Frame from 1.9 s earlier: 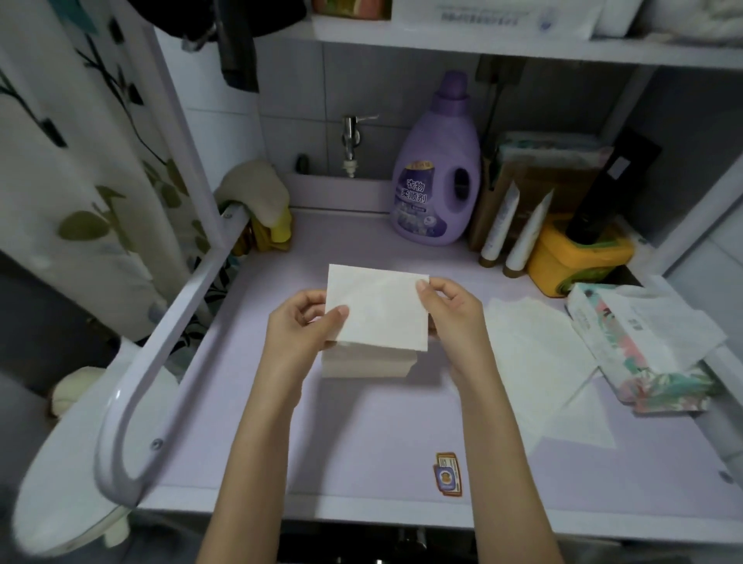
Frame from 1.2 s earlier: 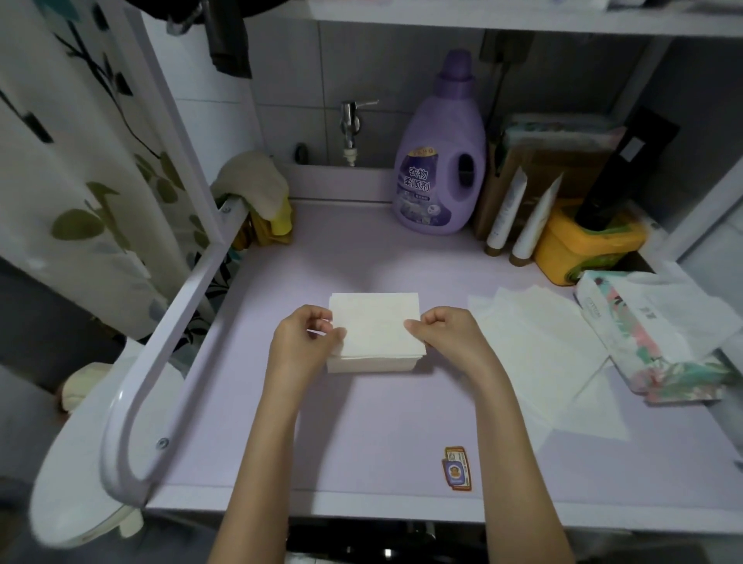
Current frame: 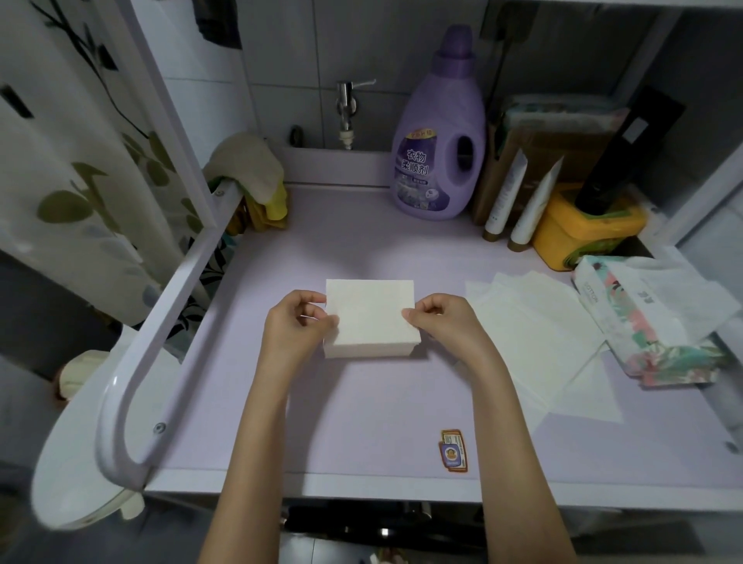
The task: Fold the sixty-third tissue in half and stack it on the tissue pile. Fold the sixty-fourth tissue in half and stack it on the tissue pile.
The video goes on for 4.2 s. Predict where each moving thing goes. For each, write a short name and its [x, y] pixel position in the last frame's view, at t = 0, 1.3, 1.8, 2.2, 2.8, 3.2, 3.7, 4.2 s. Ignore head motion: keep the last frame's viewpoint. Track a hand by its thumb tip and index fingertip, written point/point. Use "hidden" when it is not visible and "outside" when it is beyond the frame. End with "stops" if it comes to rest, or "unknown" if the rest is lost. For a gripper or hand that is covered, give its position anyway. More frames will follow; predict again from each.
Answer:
white tissue: hidden [535, 331] [574, 330] [547, 371] [447, 345] [436, 340] [380, 284] [369, 303]
left hand: [331, 316]/[325, 298] [448, 307]/[464, 295] [483, 338]/[481, 288] [489, 363]/[500, 292] [410, 301]/[422, 294] [387, 306]/[383, 306] [347, 285]/[345, 282] [339, 308]/[325, 309]
right hand: [403, 312]/[413, 317] [532, 374]/[526, 343] [587, 329]/[582, 323] [555, 306]/[544, 314] [464, 353]/[455, 303] [462, 292]/[460, 298] [406, 293]/[413, 308] [399, 306]/[412, 327]

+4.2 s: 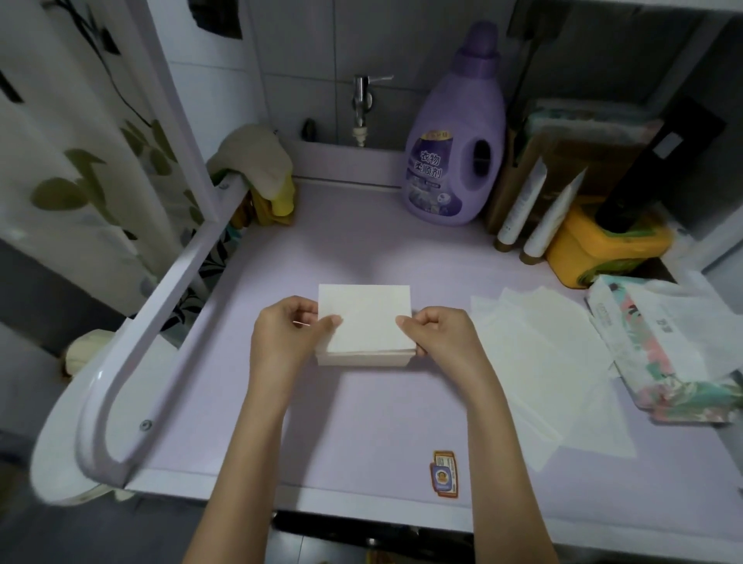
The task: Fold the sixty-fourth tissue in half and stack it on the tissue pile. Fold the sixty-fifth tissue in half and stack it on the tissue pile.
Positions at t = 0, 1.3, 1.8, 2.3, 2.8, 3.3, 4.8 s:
white tissue: [365, 317] [383, 337] stops
white tissue: hidden [552, 350] [552, 350] [553, 362] [581, 362] [538, 390] [538, 356]
left hand: [336, 315]/[322, 315] [357, 281]/[354, 254] [450, 333]/[465, 329] [459, 345]/[482, 344] [505, 392]/[520, 321] [526, 392]/[518, 331] [499, 314]/[508, 327]
right hand: [399, 317]/[411, 340] [474, 355]/[483, 313] [535, 405]/[533, 378] [558, 428]/[562, 423] [628, 387]/[627, 396] [623, 358]/[616, 351] [595, 341]/[583, 319]

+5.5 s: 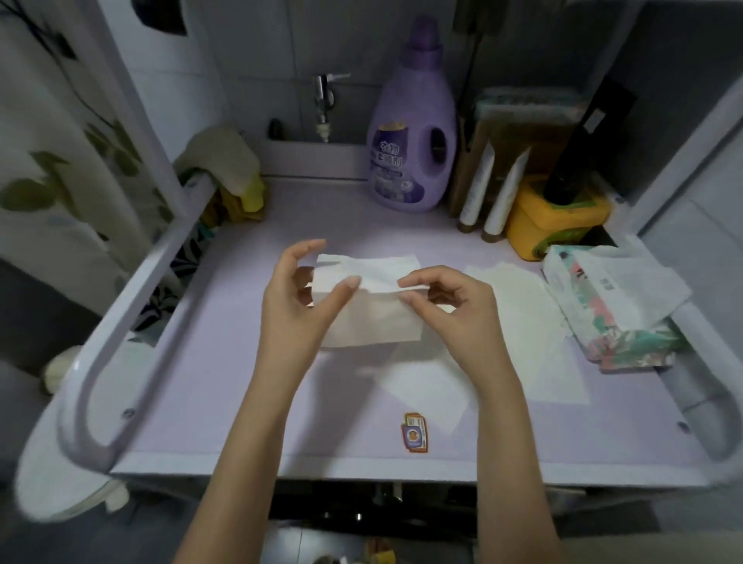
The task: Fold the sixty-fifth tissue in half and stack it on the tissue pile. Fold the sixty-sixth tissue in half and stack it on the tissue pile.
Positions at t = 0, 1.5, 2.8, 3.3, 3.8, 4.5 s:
white tissue: [368, 302] [326, 283] [324, 289] stops
white tissue: [427, 386] [427, 386] [427, 386] [442, 386] [446, 385] [461, 362]
left hand: [351, 276]/[329, 244] [302, 287]/[291, 283] [287, 266]/[262, 243] [389, 388]/[425, 374] [420, 396]/[429, 365] [399, 285]/[426, 297]
right hand: [401, 296]/[398, 288] [362, 293]/[388, 311] [380, 275]/[393, 256] [529, 330]/[525, 313] [482, 387]/[467, 354] [479, 329]/[467, 322]

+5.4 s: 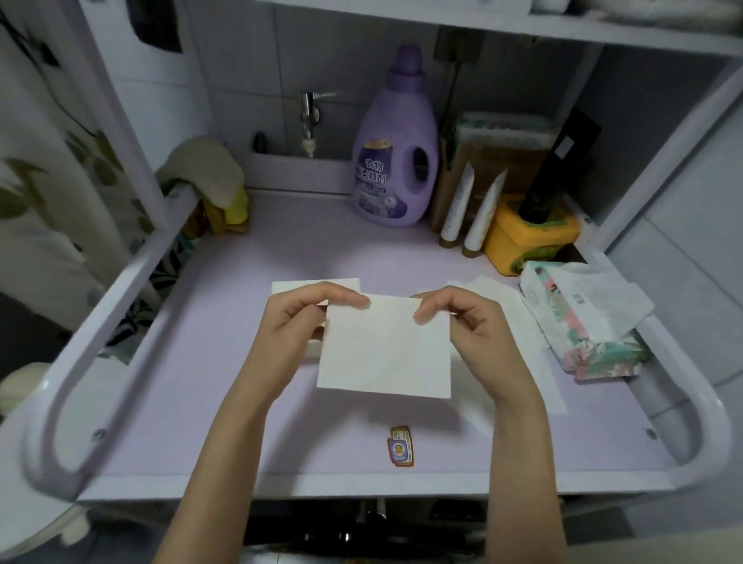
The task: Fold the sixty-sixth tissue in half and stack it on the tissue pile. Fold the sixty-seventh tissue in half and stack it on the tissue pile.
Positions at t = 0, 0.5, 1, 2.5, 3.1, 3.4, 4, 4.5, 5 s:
white tissue: [385, 347] [330, 288] [314, 301] [325, 314] [325, 314] [325, 314] [325, 314] hidden hidden
white tissue: hidden hidden [482, 324] [482, 324] [491, 319] [459, 365] [379, 324] [333, 308] [320, 306]
left hand: [323, 311]/[366, 311] [298, 300]/[285, 278] [279, 328]/[278, 307] [383, 307]/[378, 286] [424, 339]/[414, 288] [441, 378]/[425, 275] [351, 297]/[358, 292] [301, 292]/[299, 287] [283, 308]/[275, 308]
right hand: [428, 319]/[416, 318] [360, 295]/[356, 300] [348, 308]/[367, 326] [453, 360]/[464, 327] [510, 326]/[511, 330] [512, 313]/[506, 310] [411, 320]/[412, 296] [378, 275]/[382, 274] [357, 304]/[363, 318]

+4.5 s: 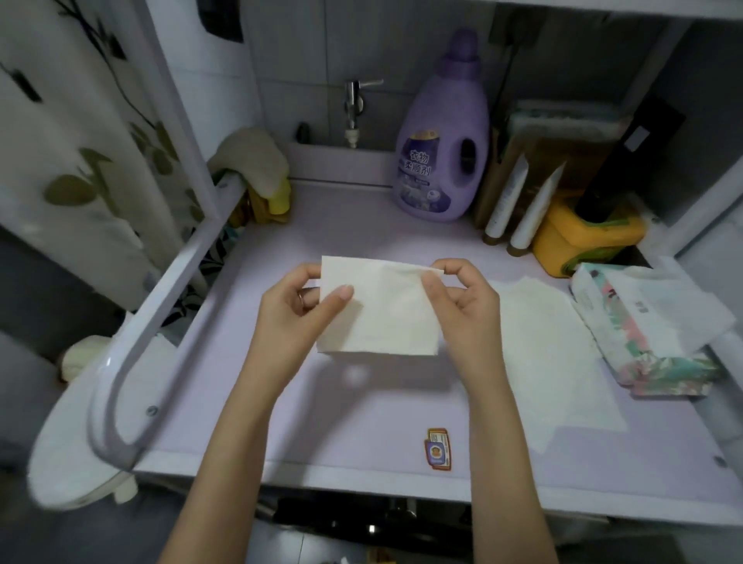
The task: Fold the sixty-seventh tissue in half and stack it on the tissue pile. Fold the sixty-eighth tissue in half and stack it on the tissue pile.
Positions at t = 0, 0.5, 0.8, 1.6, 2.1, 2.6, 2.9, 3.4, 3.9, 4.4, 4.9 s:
white tissue: [380, 306] [362, 301] [362, 304] [365, 310] stops
white tissue: hidden hidden hidden [534, 342] [534, 342] [540, 345] [537, 344] [540, 347] [538, 354] [541, 364] [530, 367]
left hand: [346, 287]/[344, 281] [325, 300]/[317, 301] [322, 304]/[314, 299] [330, 284]/[293, 263] [434, 312]/[435, 296] [458, 334]/[467, 327] [459, 338]/[470, 333] [471, 349]/[487, 335] [500, 363]/[514, 349] [525, 346]/[528, 348] [529, 323]/[513, 309]
right hand: [425, 273]/[430, 272] [398, 301]/[404, 315] [395, 305]/[405, 318] [408, 290]/[423, 271] [510, 413]/[517, 392] [530, 396]/[529, 397] [540, 389]/[530, 387] [550, 382]/[545, 373] [558, 381]/[549, 370] [575, 380]/[566, 361] [582, 354]/[585, 362]

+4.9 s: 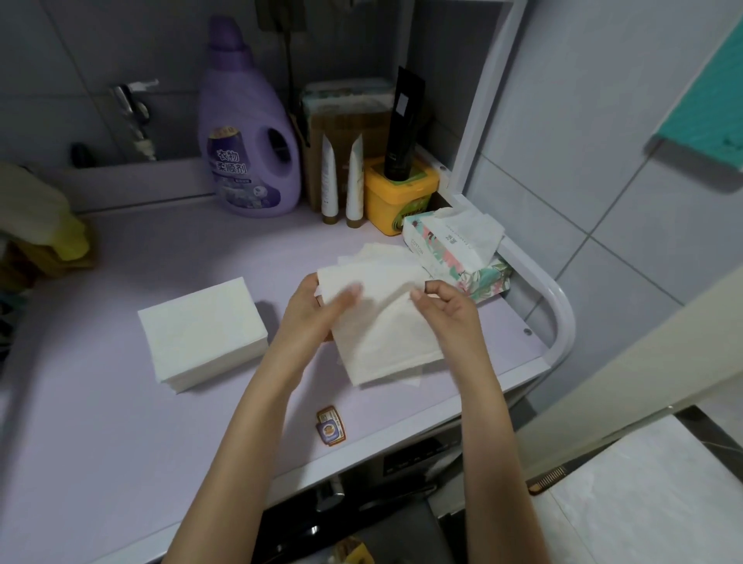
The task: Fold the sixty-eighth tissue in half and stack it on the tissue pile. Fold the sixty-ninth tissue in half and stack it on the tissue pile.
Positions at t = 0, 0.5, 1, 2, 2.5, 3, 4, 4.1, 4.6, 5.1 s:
white tissue: [378, 320] [359, 316] [308, 318] [202, 324] [205, 326] [208, 320] [195, 347] [212, 344] stops
stack of folded white tissues: [206, 338] [206, 338] [206, 338] [206, 338] [206, 338] [204, 331] [201, 358] [215, 352] stops
left hand: [359, 283]/[348, 276] [334, 306]/[295, 258] [272, 297]/[271, 296] [163, 346]/[142, 340] [168, 354]/[137, 337] [150, 311]/[140, 309] [111, 349]/[169, 331] [140, 330]/[188, 322] [118, 355]/[117, 361] [176, 354]/[175, 329]
right hand: [410, 293]/[413, 298] [392, 298]/[415, 244] [344, 288]/[343, 286] [243, 307]/[257, 320] [247, 318]/[255, 311] [230, 291]/[243, 271] [234, 276]/[217, 293] [213, 291]/[193, 318] [239, 288]/[238, 265] [233, 325]/[199, 286]

